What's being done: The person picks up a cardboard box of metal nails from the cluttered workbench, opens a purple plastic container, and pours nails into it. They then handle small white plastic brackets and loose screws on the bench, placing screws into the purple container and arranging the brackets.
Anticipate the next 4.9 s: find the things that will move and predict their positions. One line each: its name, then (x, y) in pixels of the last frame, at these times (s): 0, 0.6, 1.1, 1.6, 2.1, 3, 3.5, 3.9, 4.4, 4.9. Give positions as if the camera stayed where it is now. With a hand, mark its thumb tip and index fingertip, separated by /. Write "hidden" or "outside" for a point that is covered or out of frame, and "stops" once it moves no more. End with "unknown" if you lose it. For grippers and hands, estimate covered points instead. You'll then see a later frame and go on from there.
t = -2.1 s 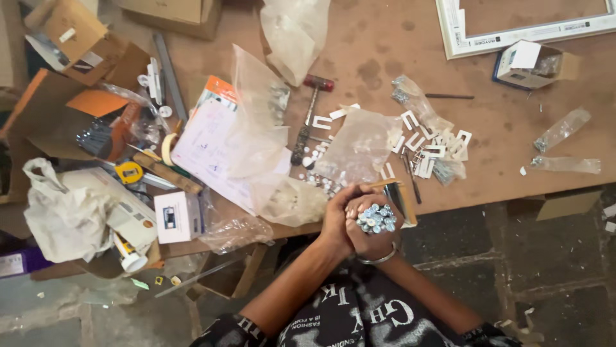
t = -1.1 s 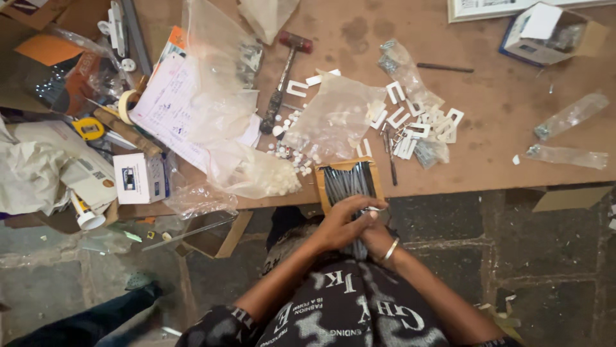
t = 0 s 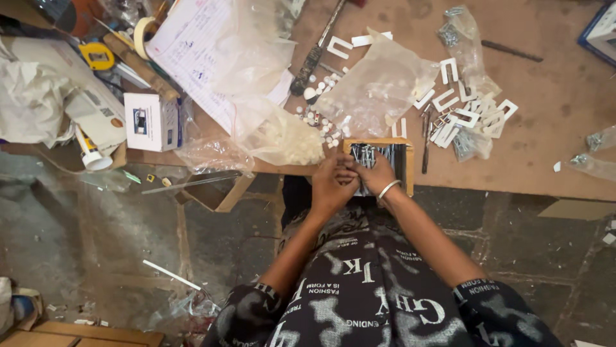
yellow cardboard box of nails: (381, 164) (381, 164) (381, 164) (381, 164) (381, 164) (381, 164) (381, 164) (388, 184) (381, 182) (380, 184)
left hand: (357, 177)/(350, 158) (358, 179)/(354, 167) (368, 183)/(369, 174) (379, 181)/(373, 176) (359, 191)/(364, 187) (366, 190)/(369, 182) (397, 200)/(403, 167) (394, 185)/(401, 166) (359, 182)/(344, 156) (355, 184)/(345, 156)
right hand: (350, 163)/(356, 155) (361, 165)/(374, 159) (383, 168)/(396, 150) (390, 179)/(392, 170) (370, 188)/(378, 166) (383, 196)/(388, 195) (426, 176)/(431, 170) (403, 177)/(413, 164) (401, 185)/(408, 160) (407, 189)/(412, 156)

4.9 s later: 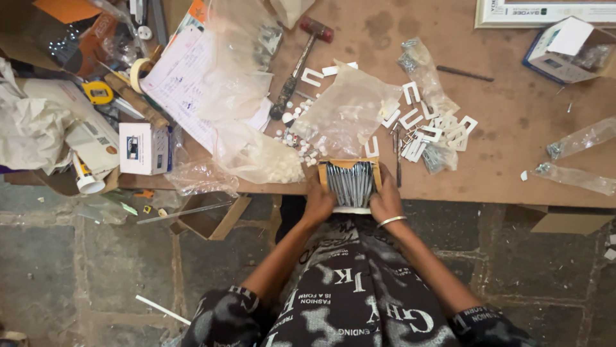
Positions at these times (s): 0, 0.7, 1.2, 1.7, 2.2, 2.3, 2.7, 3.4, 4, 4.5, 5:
yellow cardboard box of nails: (350, 185) (375, 202) (372, 198) (357, 200) (357, 179) (356, 179) (357, 176) (297, 167) hidden hidden hidden
left hand: (332, 192)/(321, 166) (353, 193)/(348, 169) (350, 185)/(344, 170) (344, 197)/(335, 176) (333, 189)/(325, 156) (336, 190)/(324, 155) (337, 202)/(322, 166) (206, 173)/(209, 160) (148, 117)/(136, 104) stops
right hand: (381, 193)/(382, 162) (401, 207)/(392, 178) (397, 189)/(382, 187) (374, 189)/(369, 177) (378, 181)/(390, 159) (377, 184)/(391, 160) (370, 191)/(373, 168) (289, 173)/(300, 143) (60, 23)/outside (56, 42)/(71, 29) (51, 50)/(74, 27)

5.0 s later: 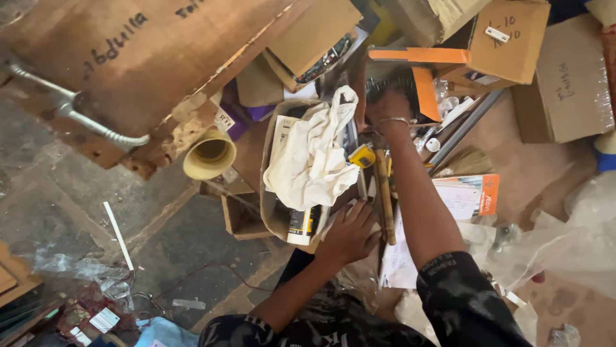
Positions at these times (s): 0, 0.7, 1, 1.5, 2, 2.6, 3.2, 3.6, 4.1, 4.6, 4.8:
bunch of long metal nails: hidden hidden hidden hidden hidden hidden (400, 85) (409, 86) (415, 82) (430, 87) (435, 136)
right hand: (355, 97)/(385, 96) (376, 93)/(389, 80) (418, 103)/(426, 93) (391, 92)/(409, 89) (384, 90)/(403, 93) (391, 86)/(403, 91) (384, 85)/(406, 75) (391, 91)/(418, 80) (399, 80)/(426, 63) (402, 98)/(413, 86) (414, 136)/(413, 132)

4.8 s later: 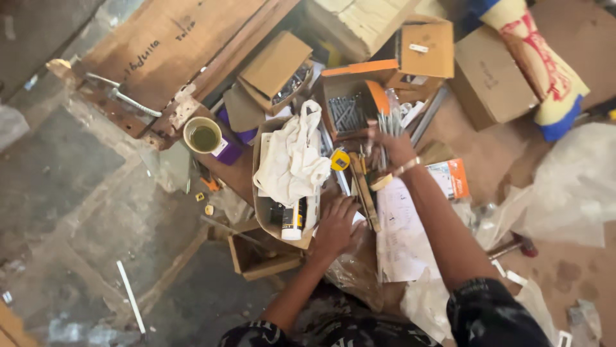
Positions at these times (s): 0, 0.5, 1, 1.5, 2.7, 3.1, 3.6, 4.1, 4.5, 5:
bunch of long metal nails: (389, 130) outside outside outside outside outside outside outside outside outside
left hand: (363, 222)/(357, 203) (473, 337)/(474, 344) outside outside outside outside outside outside outside outside
right hand: (372, 133)/(372, 131) (411, 339)/(410, 334) outside outside outside outside outside outside outside outside

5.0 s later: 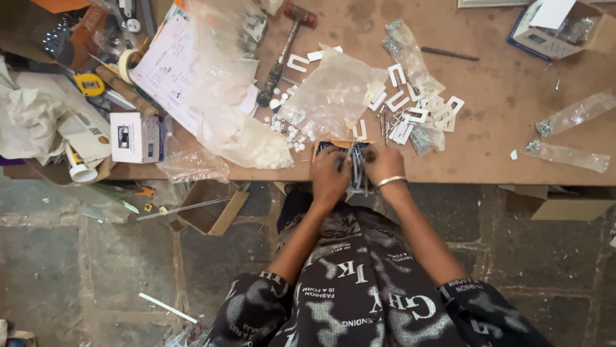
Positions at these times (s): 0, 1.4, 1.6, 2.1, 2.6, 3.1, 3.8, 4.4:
left hand: (348, 159)/(344, 156) (335, 173)/(339, 146) (336, 165)/(336, 142) (336, 172)/(338, 144) (342, 182)/(342, 165) (327, 166)/(321, 132) stops
right hand: (364, 159)/(365, 150) (371, 181)/(384, 171) (373, 179)/(401, 167) (361, 171)/(365, 148) (357, 164)/(358, 156) (323, 190)/(352, 157) (320, 213)/(332, 163) (320, 205)/(341, 153)

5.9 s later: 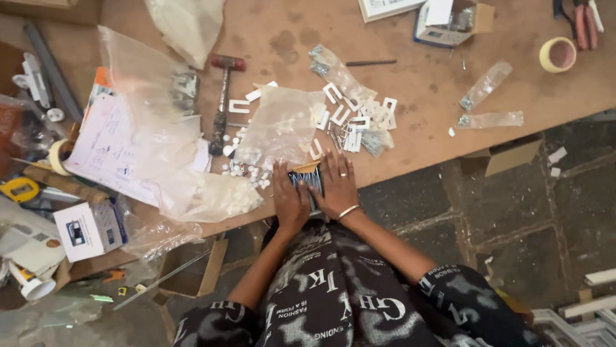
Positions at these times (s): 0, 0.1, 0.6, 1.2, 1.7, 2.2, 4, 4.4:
yellow cardboard box of nails: (307, 185) (308, 185) (315, 186) (319, 184) (318, 192) (317, 190) hidden (274, 188)
left hand: (301, 180)/(284, 163) (300, 181)/(285, 163) (301, 187)/(269, 167) (296, 192)/(277, 170) (295, 204)/(280, 180) (295, 207)/(280, 179) outside outside
right hand: (309, 184)/(325, 151) (308, 188)/(323, 153) (329, 175)/(341, 159) (332, 168)/(336, 165) (330, 177)/(333, 169) (335, 169)/(335, 157) unknown

